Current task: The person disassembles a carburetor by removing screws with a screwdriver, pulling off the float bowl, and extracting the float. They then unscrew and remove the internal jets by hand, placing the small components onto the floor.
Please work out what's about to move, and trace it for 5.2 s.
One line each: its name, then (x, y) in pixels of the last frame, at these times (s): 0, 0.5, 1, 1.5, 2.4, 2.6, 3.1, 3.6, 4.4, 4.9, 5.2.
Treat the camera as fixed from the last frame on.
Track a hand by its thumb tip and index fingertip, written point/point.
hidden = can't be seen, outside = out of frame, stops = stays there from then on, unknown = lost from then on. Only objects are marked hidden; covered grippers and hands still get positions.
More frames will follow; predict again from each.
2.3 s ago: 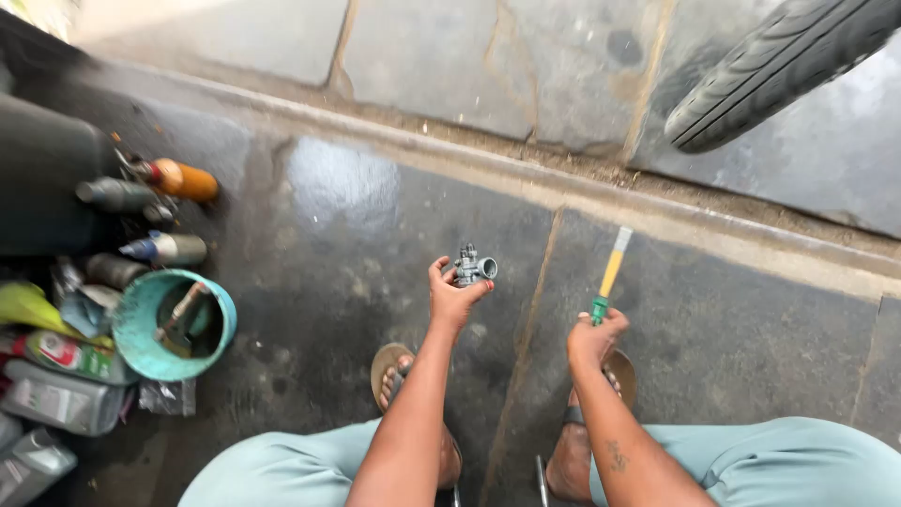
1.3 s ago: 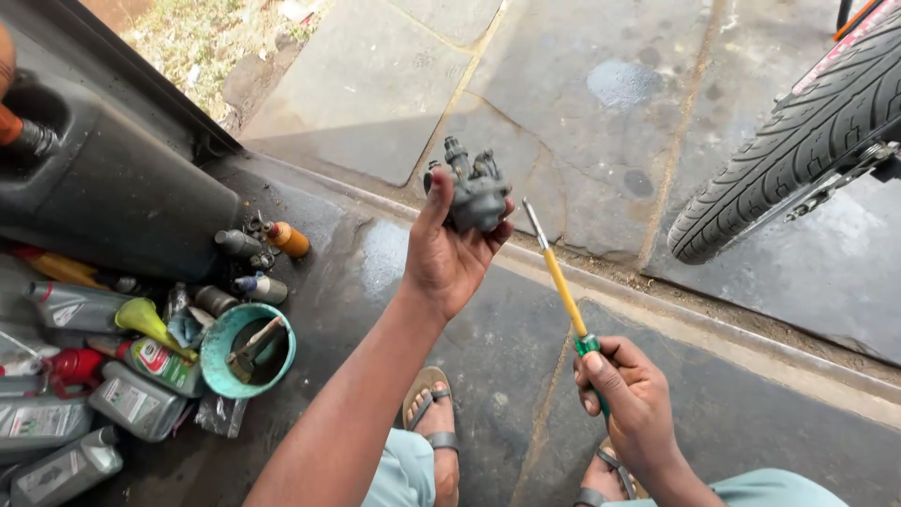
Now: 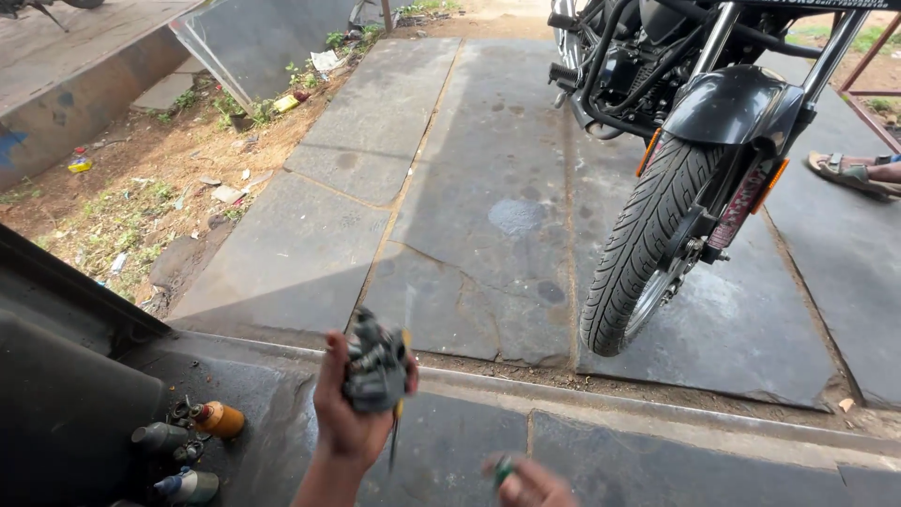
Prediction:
grey metal carburetor: (374, 366) (457, 491) outside outside (427, 400) (425, 370) (401, 348) (391, 358) (398, 358) (395, 358) (415, 367)
green and yellow screwdriver: hidden (553, 427) (541, 454) (525, 489) (535, 411) (578, 397) (504, 453) (460, 503) (464, 502) (457, 500) outside
left hand: (331, 346)/(388, 341) (448, 448)/(476, 478) (467, 468)/(483, 475) (504, 498)/(499, 503) (398, 373)/(455, 389) (377, 354)/(419, 333) (401, 334)/(407, 331) (348, 339)/(393, 337) (377, 346)/(398, 342) (374, 349)/(396, 340) (401, 360)/(413, 340)

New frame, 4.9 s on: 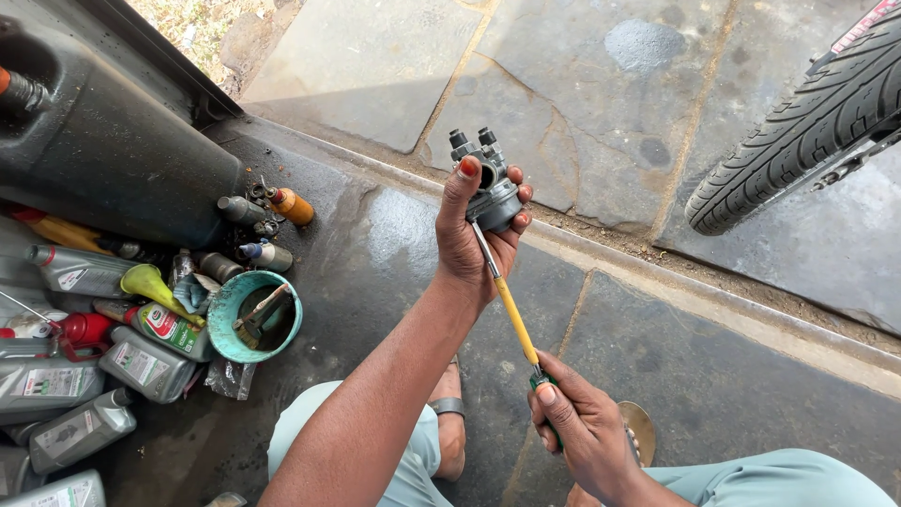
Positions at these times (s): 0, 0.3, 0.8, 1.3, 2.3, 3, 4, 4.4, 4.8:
grey metal carburetor: (487, 184) (513, 196) (506, 193) (524, 199) (529, 198) (539, 197) (551, 201) (549, 200) (541, 198)
green and yellow screwdriver: (524, 338) (538, 347) (544, 346) (556, 332) (576, 328) (580, 338) (575, 333) stops
left hand: (468, 166)/(488, 166) (503, 182)/(510, 167) (509, 186)/(499, 161) (502, 189)/(502, 169) (539, 205)/(511, 173) (535, 202)/(520, 173) (541, 203)/(534, 177) (539, 200)/(534, 177) (538, 195)/(525, 176)
right hand: (549, 389)/(537, 354) (559, 380)/(528, 347) (538, 379)/(538, 331) (560, 348)/(545, 347) (588, 333)/(564, 336) (593, 335)/(560, 346) (589, 335)/(558, 346) (587, 334)/(556, 340) (584, 333)/(558, 330)

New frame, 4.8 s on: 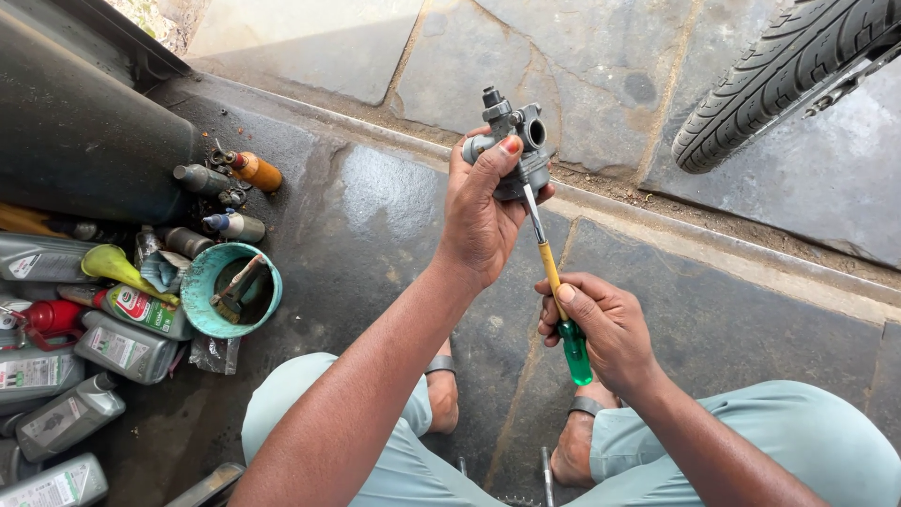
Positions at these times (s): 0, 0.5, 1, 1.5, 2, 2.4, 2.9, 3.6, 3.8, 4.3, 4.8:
grey metal carburetor: (511, 149) (508, 146) (505, 147) (503, 151) (491, 164) (492, 174) (486, 175) (501, 184) (496, 192) (553, 230) (575, 236)
green and yellow screwdriver: (556, 284) (558, 283) (557, 285) (553, 283) (553, 288) (556, 301) (556, 305) (565, 304) (590, 325) (632, 316) (678, 304)
left hand: (506, 146)/(493, 127) (505, 147)/(488, 126) (507, 150)/(484, 126) (512, 155)/(483, 129) (498, 159)/(473, 140) (486, 167)/(474, 154) (494, 173)/(464, 157) (520, 190)/(481, 165) (517, 192)/(476, 173) (570, 263)/(523, 212) (613, 281)/(549, 208)
right hand: (567, 291)/(540, 290) (567, 288)/(541, 287) (567, 290)/(541, 290) (562, 296)/(546, 291) (563, 306)/(536, 286) (564, 309)/(538, 292) (560, 310)/(539, 295) (563, 314)/(540, 298) (567, 310)/(557, 298) (589, 285)/(584, 280) (618, 274)/(625, 274)

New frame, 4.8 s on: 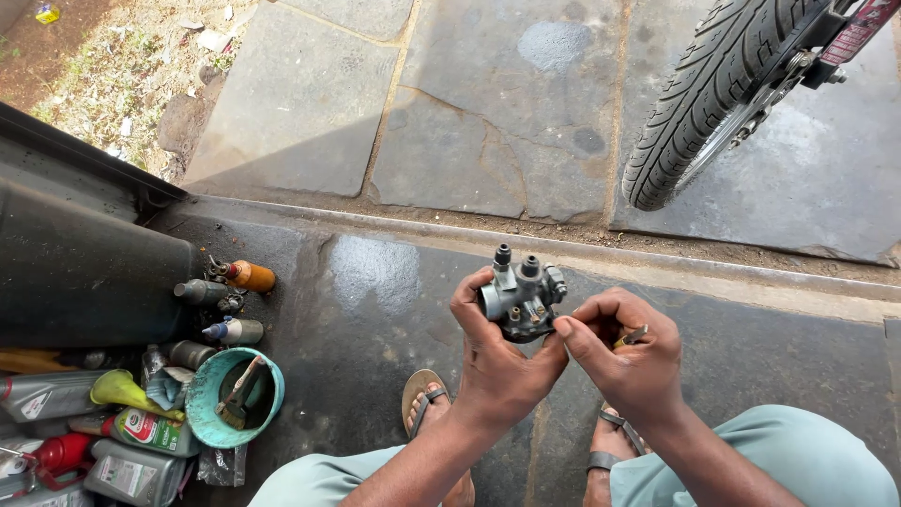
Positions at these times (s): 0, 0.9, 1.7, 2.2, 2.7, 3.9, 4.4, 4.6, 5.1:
grey metal carburetor: (522, 296) (537, 299) (534, 295) (533, 296) (529, 291) (532, 293) (531, 291) (519, 282) (478, 276)
green and yellow screwdriver: (624, 342) (620, 337) (616, 337) (616, 340) (613, 342) (607, 337) (607, 341) (610, 333) (591, 349)
small metal screw: hidden hidden hidden hidden hidden (555, 310) (561, 307) (596, 291) hidden
left hand: (562, 330)/(495, 275) (562, 332)/(510, 284) (557, 330)/(505, 281) (559, 331)/(507, 282) (554, 327)/(503, 276) (557, 328)/(506, 278) (555, 325)/(503, 274) (558, 321)/(499, 262) (499, 291)/(460, 257)
right hand: (569, 323)/(575, 322) (569, 325)/(575, 322) (565, 325)/(572, 317) (566, 324)/(569, 325) (568, 315)/(569, 319) (567, 315)/(570, 318) (578, 311)/(572, 308) (613, 293)/(604, 287) (569, 316)/(555, 309)

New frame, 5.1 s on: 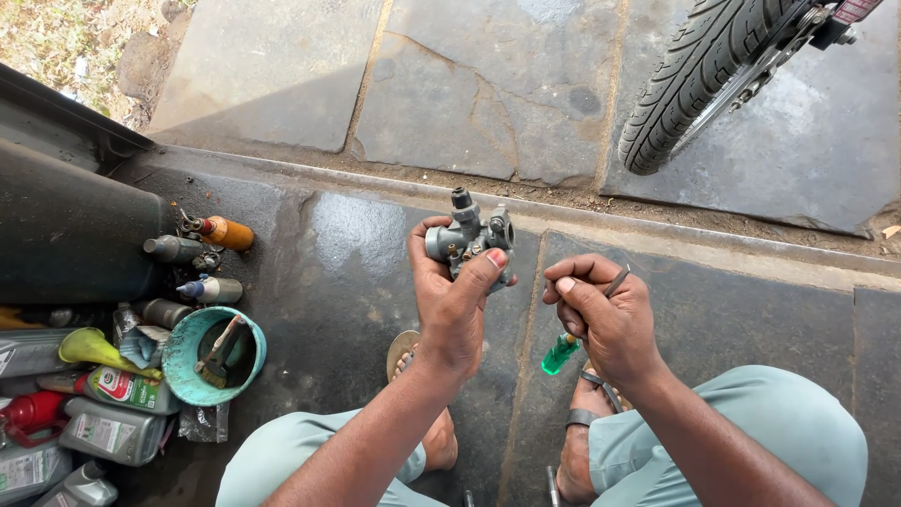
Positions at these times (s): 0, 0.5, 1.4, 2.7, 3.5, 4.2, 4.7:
grey metal carburetor: (472, 241) (484, 246) (495, 249) (492, 246) stops
green and yellow screwdriver: (587, 318) (576, 320) (567, 325) (570, 321) (566, 323) stops
left hand: (495, 257)/(452, 220) (508, 268)/(463, 231) (516, 279)/(463, 232) stops
right hand: (566, 284)/(551, 276) (529, 302)/(530, 288) (537, 295)/(539, 293) (530, 290)/(536, 284) (525, 292)/(533, 291) (522, 295)/(532, 284) (538, 299)/(535, 289)

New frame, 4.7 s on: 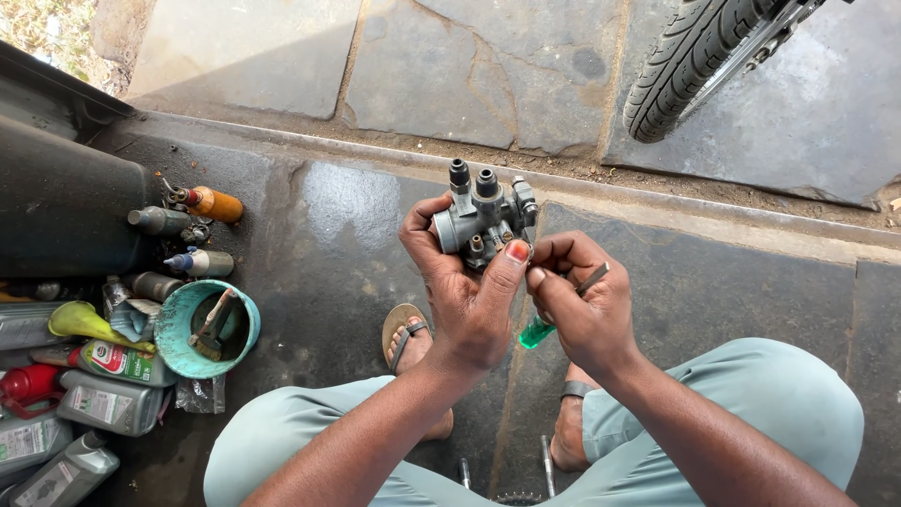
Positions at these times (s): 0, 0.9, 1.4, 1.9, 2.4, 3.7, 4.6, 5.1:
grey metal carburetor: (486, 217) (488, 221) (494, 223) (470, 210) (408, 180) (394, 179) (399, 192) (362, 165)
green and yellow screwdriver: (566, 303) (562, 300) (563, 300) (555, 305) (554, 318) (534, 270) (512, 275) (560, 228)
small metal screw: (532, 262) (533, 261) (536, 261) (515, 271) hidden (471, 286) stops
left hand: (513, 251)/(452, 201) (513, 255)/(453, 203) (516, 252)/(454, 202) (494, 238)/(440, 197) (416, 202)/(374, 162) (343, 154)/(397, 153) (407, 173)/(400, 170) (337, 142)/(361, 149)
right hand: (537, 272)/(535, 262) (521, 271)/(533, 267) (525, 269)/(533, 266) (521, 279)/(523, 274) (519, 285)/(519, 279) (503, 229)/(509, 235) (453, 246)/(477, 194) (530, 215)/(528, 219)

